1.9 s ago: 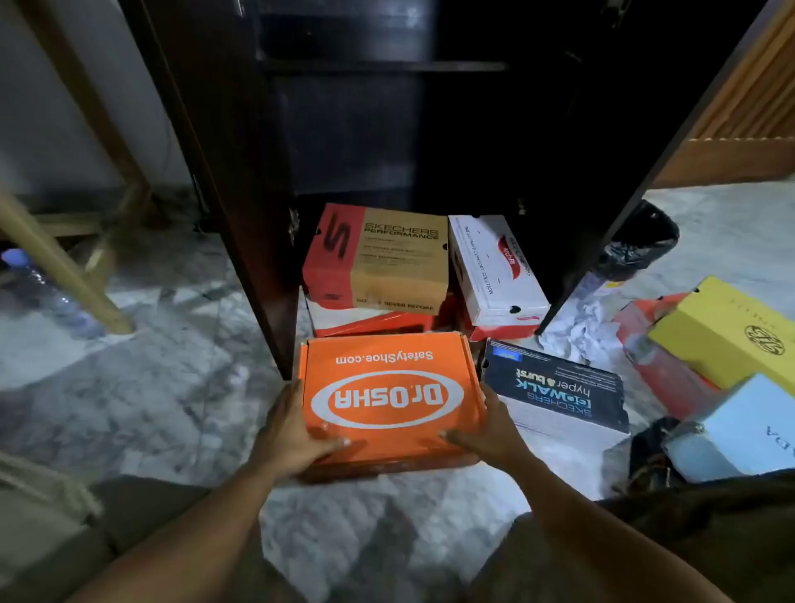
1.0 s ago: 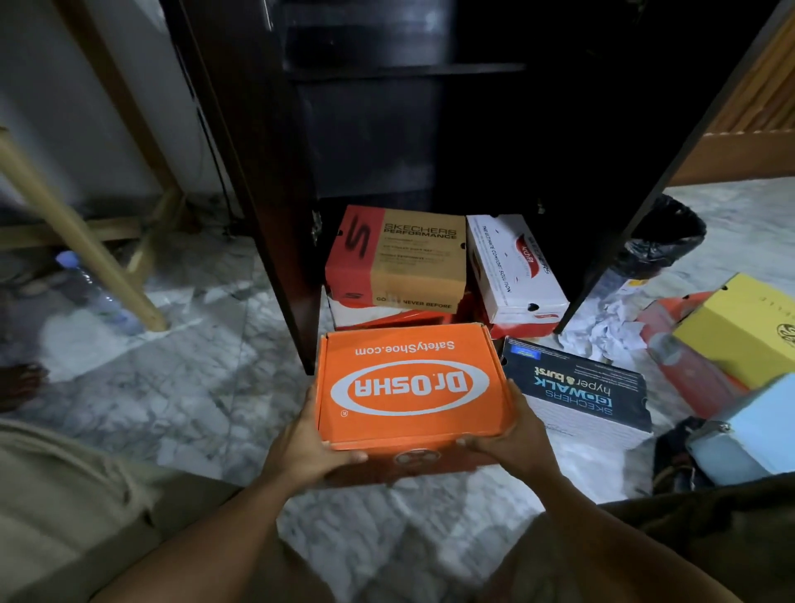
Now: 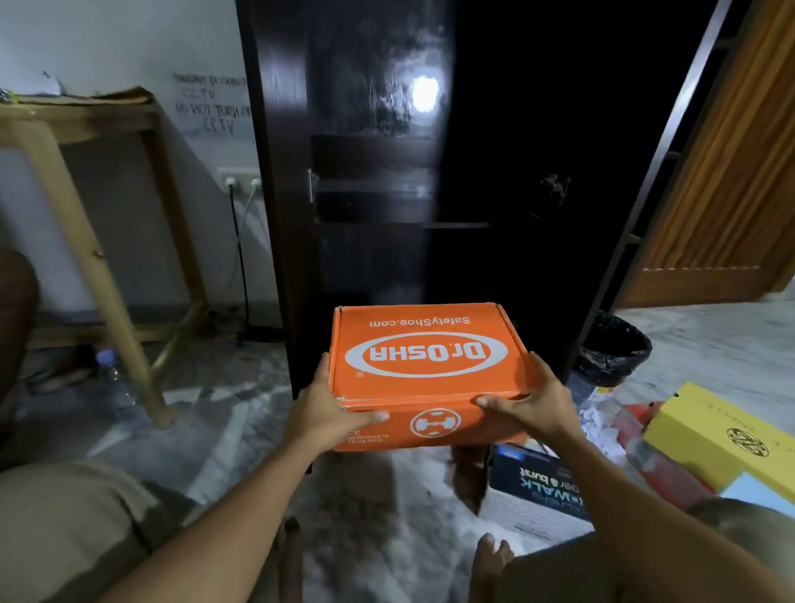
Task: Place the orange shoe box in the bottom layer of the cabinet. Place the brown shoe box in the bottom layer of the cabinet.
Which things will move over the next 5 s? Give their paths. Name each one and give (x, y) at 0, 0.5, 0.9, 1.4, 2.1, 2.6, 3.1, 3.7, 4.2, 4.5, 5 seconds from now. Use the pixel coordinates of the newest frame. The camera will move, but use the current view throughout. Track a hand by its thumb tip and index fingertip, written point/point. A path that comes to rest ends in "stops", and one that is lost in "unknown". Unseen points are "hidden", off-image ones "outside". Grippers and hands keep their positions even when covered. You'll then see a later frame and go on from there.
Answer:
orange Dr.OSHA shoe box: (430, 370) (432, 278) (414, 263) (400, 280) (388, 292) (383, 296) (381, 294) (391, 286) stops
brown and red Skechers shoe box: (398, 356) (398, 356) (398, 356) (398, 356) (398, 356) (398, 356) (398, 356) (402, 363) (403, 361) (405, 344) (400, 290)
left hand: (393, 416)/(348, 357) (404, 308)/(378, 285) (386, 294)/(361, 266) (379, 308)/(352, 286) (362, 311)/(349, 306) (350, 314)/(344, 315) (356, 318)/(346, 308) (387, 370)/(361, 333) (386, 397)/(355, 356) (388, 376)/(358, 340) (386, 319)/(357, 287)
right hand: (482, 403)/(524, 351) (470, 302)/(493, 272) (439, 289)/(465, 273) (425, 305)/(445, 290) (424, 315)/(430, 305) (428, 318)/(426, 314) (419, 312)/(423, 307) (436, 373)/(439, 342) (439, 394)/(456, 342) (443, 365)/(459, 322) (436, 314)/(445, 283)

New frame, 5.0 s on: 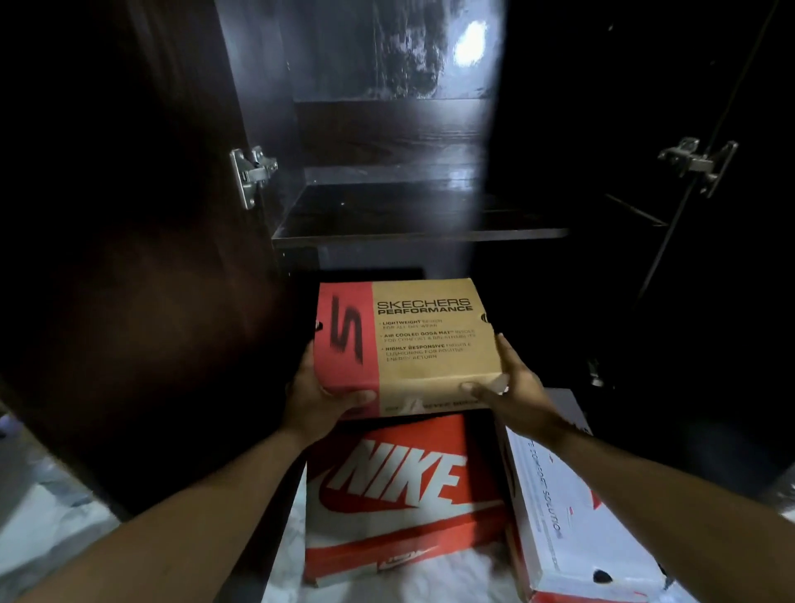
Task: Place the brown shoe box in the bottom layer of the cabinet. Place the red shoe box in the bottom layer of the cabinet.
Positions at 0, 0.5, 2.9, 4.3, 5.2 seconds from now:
brown and red Skechers shoe box: (405, 344) (392, 332) (402, 333) stops
red Nike shoe box: (404, 491) (404, 491) (395, 479) (417, 336) (394, 294)
left hand: (377, 399)/(337, 339) (375, 369)/(321, 348) (347, 513)/(321, 479) (348, 333)/(325, 313) (344, 317)/(301, 318)
right hand: (464, 388)/(482, 333) (439, 362)/(467, 334) (456, 491)/(474, 430) (486, 361)/(510, 324) (446, 296)/(492, 291)

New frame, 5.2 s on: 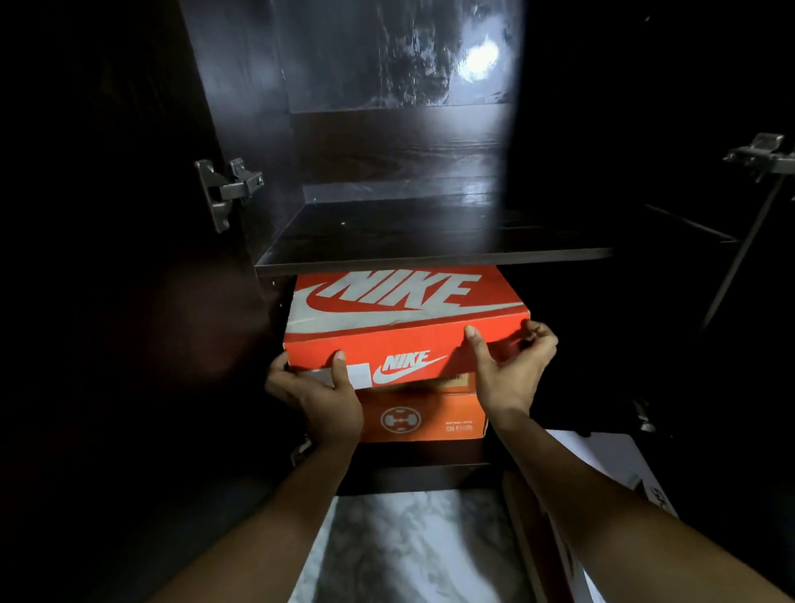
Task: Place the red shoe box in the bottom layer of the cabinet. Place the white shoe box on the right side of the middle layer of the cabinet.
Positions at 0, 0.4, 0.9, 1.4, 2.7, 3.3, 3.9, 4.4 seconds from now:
red Nike shoe box: (404, 321) (395, 309) (393, 303) (393, 305) (375, 311) stops
white and red Skechers ArchFit shoe box: (609, 485) (609, 485) (609, 485) (609, 485) (642, 568) (621, 561) (665, 406) (699, 258)
left hand: (344, 354)/(294, 355) (363, 349)/(313, 322) (361, 344)/(314, 304) (413, 360)/(354, 295) (573, 541)/(553, 414) (540, 522)/(523, 402) (559, 385)/(540, 278) (545, 221)/(515, 154)
right hand: (467, 328)/(522, 320) (453, 336)/(499, 303) (448, 337)/(486, 292) (501, 365)/(544, 324) outside outside (712, 585)/outside outside

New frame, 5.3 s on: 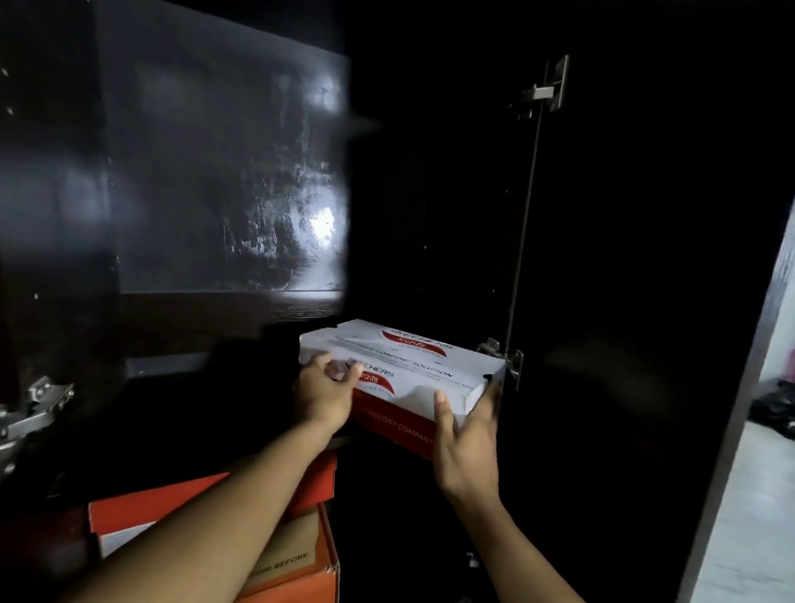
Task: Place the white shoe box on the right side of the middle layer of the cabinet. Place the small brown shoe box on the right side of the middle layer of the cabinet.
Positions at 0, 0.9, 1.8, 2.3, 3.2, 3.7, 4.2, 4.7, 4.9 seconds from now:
white and red Skechers ArchFit shoe box: (400, 377) (434, 360) (438, 394) stops
left hand: (362, 366)/(337, 360) (424, 353)/(417, 361) (418, 484)/(407, 460) outside outside outside outside outside outside/(274, 535)
right hand: (441, 386)/(499, 361) (444, 403)/(466, 367) (468, 521)/(488, 489) outside outside outside outside outside/(512, 583) outside/(549, 539)

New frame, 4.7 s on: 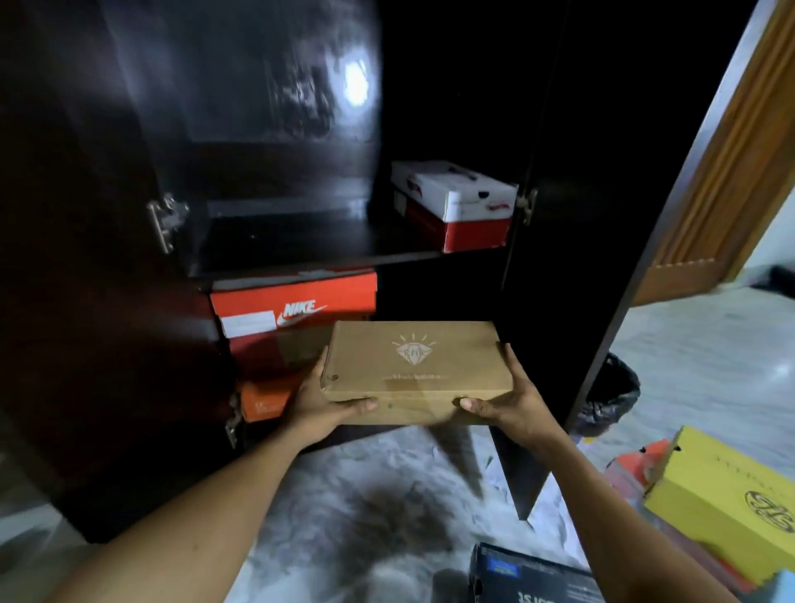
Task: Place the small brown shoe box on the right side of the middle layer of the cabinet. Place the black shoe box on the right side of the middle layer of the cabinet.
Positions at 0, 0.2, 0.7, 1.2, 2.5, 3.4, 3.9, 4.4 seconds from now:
small brown shoe box with diamond logo: (416, 368) (429, 329) (460, 132) (476, 155) (466, 146) (466, 168) stops
black Skechers GOwalk shoe box: (534, 579) (534, 579) (534, 579) (534, 579) (534, 579) (534, 579) outside outside
left hand: (377, 408)/(338, 349) (379, 372)/(340, 300) (388, 159)/(343, 114) (453, 173)/(434, 152) (460, 181)/(439, 147) (553, 505)/(520, 459) outside/(473, 553) outside/(470, 554)
right hand: (463, 412)/(499, 345) (480, 376)/(526, 310) (496, 203)/(560, 155) (484, 177)/(526, 152) (480, 209)/(484, 175) (643, 538)/(660, 530) outside outside

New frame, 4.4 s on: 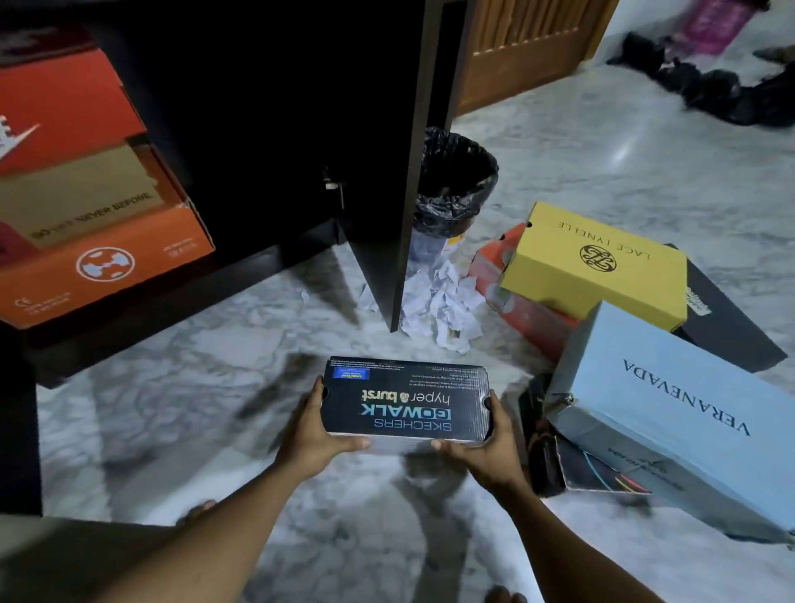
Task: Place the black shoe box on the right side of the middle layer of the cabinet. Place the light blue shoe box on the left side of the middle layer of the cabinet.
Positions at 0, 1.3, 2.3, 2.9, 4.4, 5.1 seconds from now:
black Skechers GOwalk shoe box: (405, 403) hidden outside outside hidden hidden

